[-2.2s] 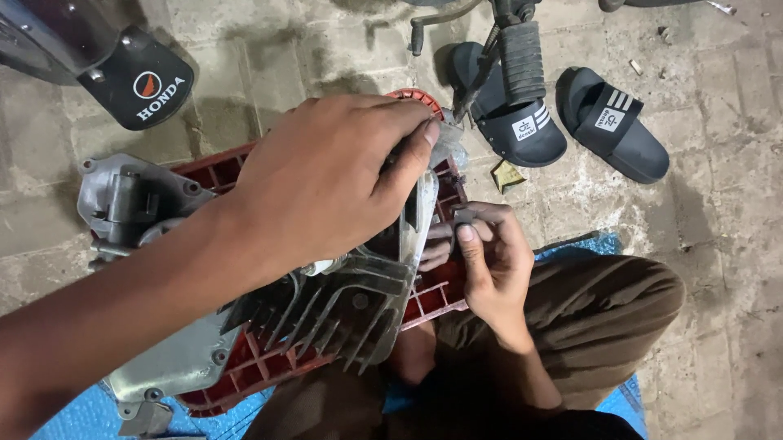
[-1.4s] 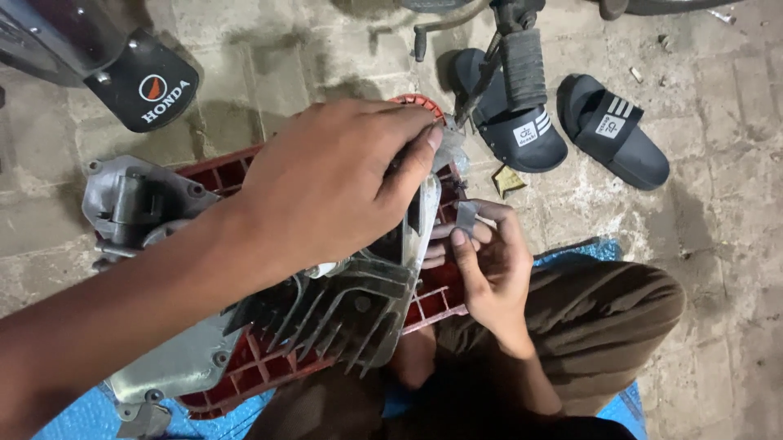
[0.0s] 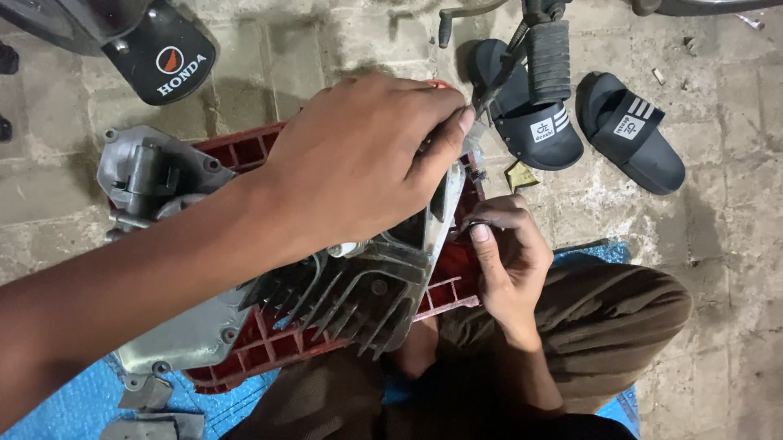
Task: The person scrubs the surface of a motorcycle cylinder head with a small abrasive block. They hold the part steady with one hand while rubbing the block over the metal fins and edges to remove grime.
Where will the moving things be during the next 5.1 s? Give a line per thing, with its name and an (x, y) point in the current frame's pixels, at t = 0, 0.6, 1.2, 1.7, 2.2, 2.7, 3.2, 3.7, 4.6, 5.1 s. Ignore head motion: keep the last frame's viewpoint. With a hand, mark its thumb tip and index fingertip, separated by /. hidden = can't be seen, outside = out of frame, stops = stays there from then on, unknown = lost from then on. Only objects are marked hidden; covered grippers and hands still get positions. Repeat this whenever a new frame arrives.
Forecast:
small gray abrasive piece: (477, 225) (468, 224) (471, 243) (516, 219) (477, 203) (473, 203) (476, 200) (475, 202) (473, 214) (472, 216)
left hand: (455, 122)/(443, 130) (455, 123)/(436, 138) (457, 122)/(432, 141) (464, 121)/(437, 143) (466, 119)/(438, 138) (464, 115)/(436, 140) (462, 113)/(434, 140) (462, 112)/(431, 139) (462, 112)/(436, 130) (460, 113)/(446, 116)
right hand: (470, 229)/(473, 223) (464, 231)/(467, 226) (487, 222)/(488, 223) (516, 219)/(520, 214) (480, 213)/(489, 206) (480, 216)/(483, 206) (482, 210)/(484, 206) (482, 213)/(485, 209) (480, 229)/(479, 221) (477, 230)/(474, 222)

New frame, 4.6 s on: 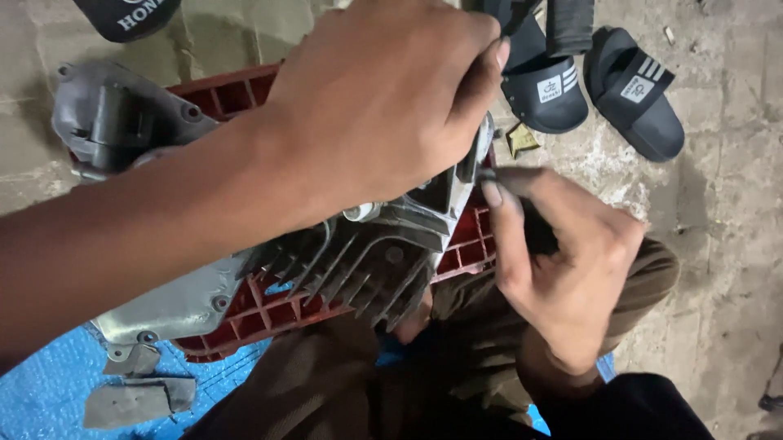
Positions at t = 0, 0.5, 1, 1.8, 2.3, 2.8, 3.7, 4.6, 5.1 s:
small gray abrasive piece: (487, 176) (486, 178) (482, 183) (481, 183) (480, 184) (485, 182) (473, 194) stops
left hand: (488, 54)/(453, 77) (486, 54)/(467, 59) (488, 52)/(471, 51) (487, 55)/(456, 71) (481, 50)/(465, 49) (482, 48)/(455, 62) (480, 45)/(443, 70) stops
right hand: (493, 192)/(493, 183) (491, 194)/(487, 185) (490, 199)/(489, 191) (486, 197)/(482, 197) (486, 198)/(486, 194) (488, 193)/(488, 194) (485, 197)/(482, 190) (479, 213)/(485, 204) (481, 213)/(485, 205)

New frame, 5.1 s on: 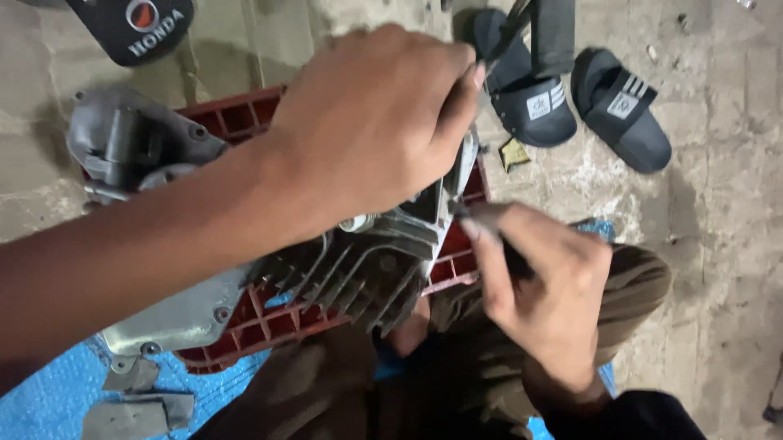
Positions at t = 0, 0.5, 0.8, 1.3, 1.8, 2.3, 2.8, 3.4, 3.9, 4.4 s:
small gray abrasive piece: (462, 213) (465, 206) (460, 216) (463, 221) (461, 217) (460, 213) (460, 216) (467, 196) (460, 205) (465, 207)
right hand: (474, 227)/(478, 220) (472, 221)/(474, 212) (469, 218)/(467, 212) (471, 214)/(469, 206) (472, 220)/(467, 212) (471, 217)/(467, 209) (472, 217)/(466, 211) (473, 211)/(466, 206) (471, 218)/(472, 219) (472, 222)/(472, 217)

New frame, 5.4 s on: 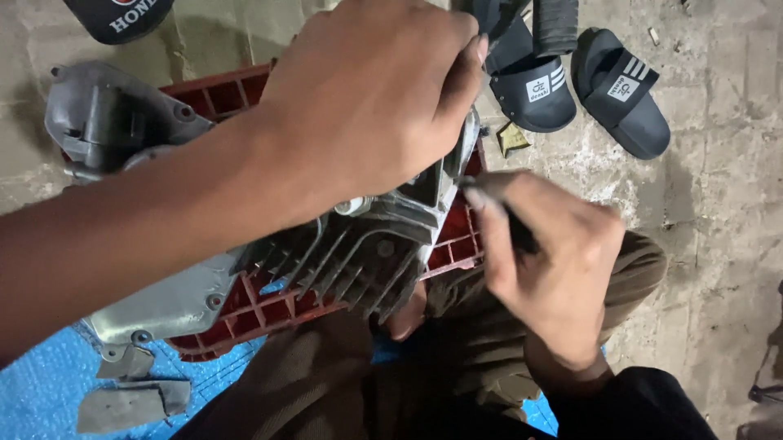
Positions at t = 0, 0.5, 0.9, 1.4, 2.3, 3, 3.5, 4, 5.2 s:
small gray abrasive piece: (467, 183) (466, 191) (466, 183) (465, 181) (464, 191) (460, 195) (462, 199) (458, 199) (475, 195)
left hand: (469, 54)/(431, 78) (469, 51)/(431, 73) (468, 50)/(434, 73) (465, 47)/(433, 75) (467, 50)/(432, 76) (463, 43)/(432, 73) (466, 53)/(430, 78) (465, 57)/(432, 81) (467, 46)/(437, 62)

